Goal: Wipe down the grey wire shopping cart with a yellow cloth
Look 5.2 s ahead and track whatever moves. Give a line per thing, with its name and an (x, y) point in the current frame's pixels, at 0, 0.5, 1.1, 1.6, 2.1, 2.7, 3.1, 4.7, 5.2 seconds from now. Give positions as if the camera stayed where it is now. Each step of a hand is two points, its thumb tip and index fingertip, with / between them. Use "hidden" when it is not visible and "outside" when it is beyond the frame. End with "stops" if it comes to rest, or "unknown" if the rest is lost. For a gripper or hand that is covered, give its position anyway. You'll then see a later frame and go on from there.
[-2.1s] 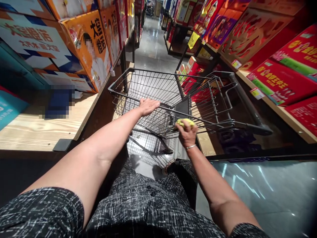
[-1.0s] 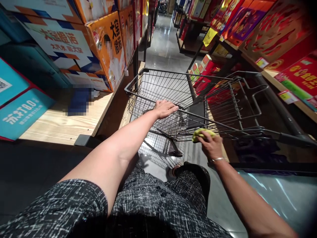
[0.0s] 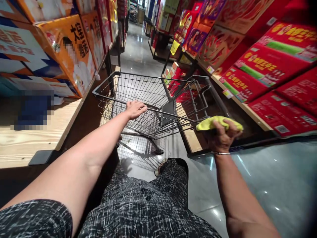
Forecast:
grey wire shopping cart: (154, 107) (151, 106) (150, 105) (152, 105) (159, 104) (159, 99) (160, 96) (156, 96) (157, 97)
yellow cloth: (218, 124) (196, 115) (230, 119) (215, 118) (203, 119) (191, 117) (215, 107) (196, 105) (158, 104)
left hand: (147, 107)/(145, 110) (142, 105)/(140, 111) (142, 104)/(140, 110) (146, 106)/(144, 110) (150, 103)/(149, 97) (160, 101)/(162, 108) (157, 96)/(152, 105) (152, 104)/(148, 100) unknown
right hand: (210, 130)/(211, 121) (179, 123)/(181, 117) (214, 126)/(223, 112) (213, 123)/(211, 113) (202, 124)/(202, 113) (194, 124)/(193, 109) (214, 109)/(216, 100) (194, 107)/(199, 108) (158, 107)/(158, 102)

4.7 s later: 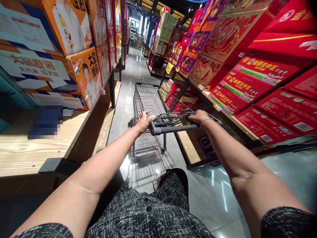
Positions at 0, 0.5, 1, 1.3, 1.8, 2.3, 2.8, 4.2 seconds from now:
grey wire shopping cart: (156, 109) (157, 110) (157, 110) (159, 111) (161, 112) (163, 112) (158, 114) (164, 116)
yellow cloth: (191, 117) (158, 116) (159, 126) (194, 123) (205, 124) (154, 127) (205, 128) (182, 125)
right hand: (189, 119)/(193, 120) (158, 119)/(158, 114) (164, 135)/(157, 129) (195, 131)/(193, 125) (200, 130)/(201, 124) (150, 135)/(146, 134) (203, 135)/(201, 127) (179, 132)/(182, 126)

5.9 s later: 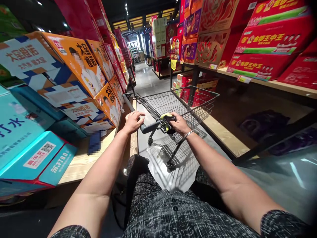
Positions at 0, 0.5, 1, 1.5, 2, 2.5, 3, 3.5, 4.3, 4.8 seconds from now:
grey wire shopping cart: (171, 116) (180, 116) (180, 115) (181, 113) (181, 115) (181, 116) (182, 121) (177, 122) (166, 128) (165, 128)
yellow cloth: (167, 120) (163, 119) (151, 118) (150, 118) (167, 116) (185, 116) (168, 119) (159, 120) (148, 123) (146, 100)
left hand: (144, 118)/(146, 117) (149, 122)/(151, 117) (154, 126)/(148, 115) (152, 124)/(148, 119) (149, 126)/(149, 116) (151, 116)/(147, 121) (139, 112)/(139, 113) (146, 115)/(144, 120) (139, 114)/(138, 111) (137, 118)/(130, 106)
right hand: (167, 120)/(166, 117) (163, 121)/(163, 110) (148, 125)/(150, 115) (148, 129)/(146, 112) (168, 121)/(164, 120) (187, 118)/(183, 116) (169, 123)/(166, 122) (159, 121)/(158, 121) (147, 124)/(148, 124) (146, 107)/(143, 102)

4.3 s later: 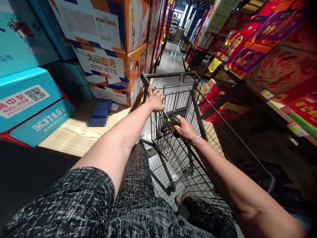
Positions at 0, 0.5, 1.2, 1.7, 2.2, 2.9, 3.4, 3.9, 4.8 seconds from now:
grey wire shopping cart: (191, 139) (188, 138) (190, 137) (189, 134) (188, 133) (188, 131) (190, 130) (191, 132) (192, 136)
yellow cloth: (172, 123) (183, 92) (173, 114) (176, 121) (199, 91) (196, 112) (191, 127) (168, 142) (164, 146)
left hand: (164, 105)/(164, 100) (159, 107)/(159, 90) (158, 107)/(160, 88) (158, 106)/(162, 89) (158, 106)/(163, 89) (159, 106)/(164, 91) (162, 103)/(167, 92) unknown
right hand: (172, 124)/(172, 123) (177, 101)/(176, 93) (172, 121)/(168, 118) (176, 128)/(172, 122) (193, 95)/(193, 90) (193, 117)/(191, 114) (188, 131)/(185, 131) (167, 149)/(162, 144) (165, 154)/(161, 148)

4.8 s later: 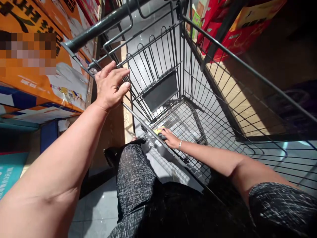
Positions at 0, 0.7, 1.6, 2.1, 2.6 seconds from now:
yellow cloth: (159, 132) (197, 86) (187, 122) (165, 132) hidden
left hand: (130, 84)/(129, 72) (135, 82)/(135, 77) (131, 67)/(132, 69) (155, 96)/(150, 83) (151, 95)/(147, 72)
right hand: (164, 139)/(156, 135) (193, 97)/(192, 98) (187, 129)/(181, 126) (169, 135)/(160, 123) unknown

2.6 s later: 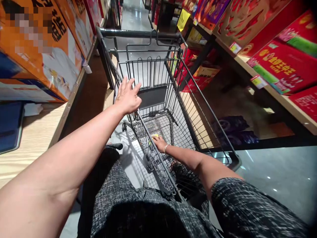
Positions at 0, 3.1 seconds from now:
left hand: (142, 100)/(142, 82) (154, 102)/(149, 88)

